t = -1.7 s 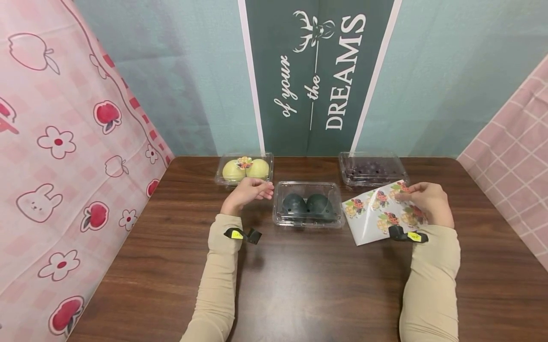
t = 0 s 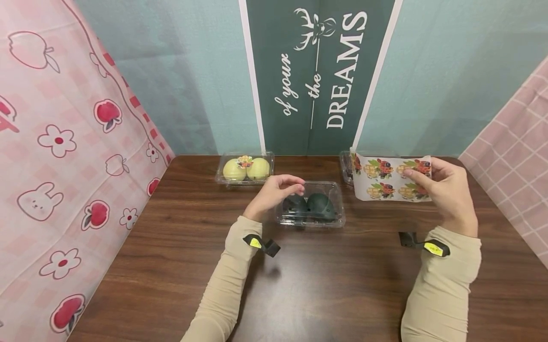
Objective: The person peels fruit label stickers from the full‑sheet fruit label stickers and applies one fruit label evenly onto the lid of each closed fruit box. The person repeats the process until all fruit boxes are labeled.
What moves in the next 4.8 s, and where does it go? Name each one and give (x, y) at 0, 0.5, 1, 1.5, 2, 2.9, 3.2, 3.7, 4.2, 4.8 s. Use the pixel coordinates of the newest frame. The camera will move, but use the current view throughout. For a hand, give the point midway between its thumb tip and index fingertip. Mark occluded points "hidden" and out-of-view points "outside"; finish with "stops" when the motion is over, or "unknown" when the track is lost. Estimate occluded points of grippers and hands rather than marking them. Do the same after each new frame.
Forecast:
white sheet of fruit label stickers: (391, 178) (369, 169) (350, 169) (323, 175) (322, 189) (324, 201) (325, 202) (323, 203) (321, 206) (320, 208)
colorful fruit label sticker: (356, 163) (337, 147) (326, 145) (311, 147) (324, 162) (338, 186) (339, 187) (336, 190) (337, 196) (336, 197)
left hand: (310, 186) (326, 188) (326, 180) (306, 165) (313, 174) (326, 192) (326, 193) (326, 190) (328, 193) (329, 194)
right hand: (415, 170) (398, 157) (374, 161) (363, 183) (367, 191) (359, 180) (355, 180) (349, 182) (345, 186) (343, 189)

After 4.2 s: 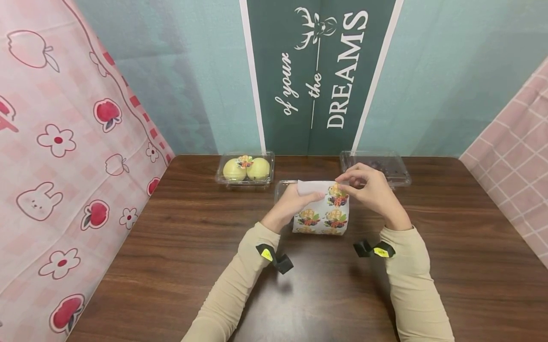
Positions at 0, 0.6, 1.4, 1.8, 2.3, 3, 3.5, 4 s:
left hand: (329, 193) (330, 194) (329, 192) (325, 188) (323, 188) (322, 187) (320, 186) (316, 185)

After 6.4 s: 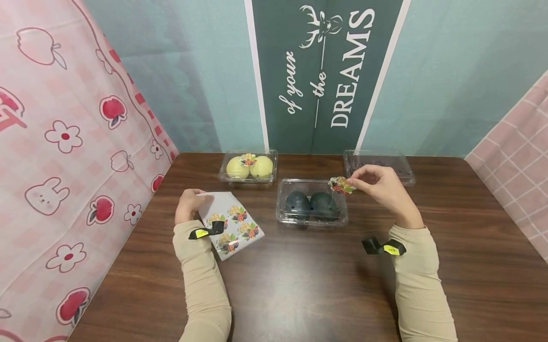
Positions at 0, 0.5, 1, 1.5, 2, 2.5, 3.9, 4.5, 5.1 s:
white sheet of fruit label stickers: (230, 223) (237, 209) stops
colorful fruit label sticker: (342, 185) (341, 187) (338, 185) (336, 187) (336, 189) (332, 189) (322, 191) (319, 187) (315, 184)
left hand: (213, 198) (209, 204) (210, 206) (221, 194) (261, 186) (297, 187) (317, 191) (314, 188) (310, 184)
right hand: (357, 183) (354, 186) (354, 187) (353, 185) (349, 183) (345, 183) (334, 185) (337, 177) (333, 184)

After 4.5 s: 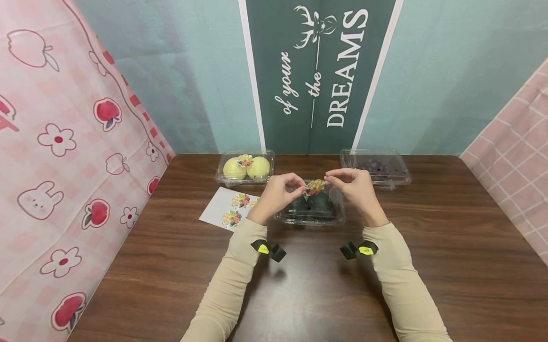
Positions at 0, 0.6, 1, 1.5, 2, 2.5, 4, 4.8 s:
colorful fruit label sticker: (315, 187) (312, 184) (312, 183) (312, 184) (308, 184) (313, 185) (307, 196) (306, 194)
left hand: (310, 188) (307, 184) (308, 184) (307, 184) (300, 181) (284, 181) (282, 194) (282, 194)
right hand: (333, 176) (330, 184) (330, 184) (330, 185) (327, 185) (332, 185) (324, 193) (324, 192)

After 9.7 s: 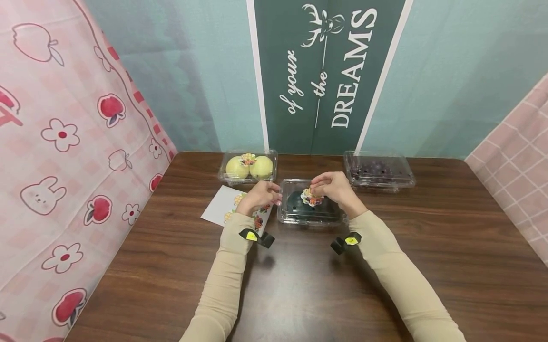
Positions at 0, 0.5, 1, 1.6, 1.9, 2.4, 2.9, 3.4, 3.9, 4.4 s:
right hand: (318, 188) (315, 197) (312, 187) (310, 192) (308, 197) (310, 185) (317, 179) (323, 181) (326, 180) (347, 178)

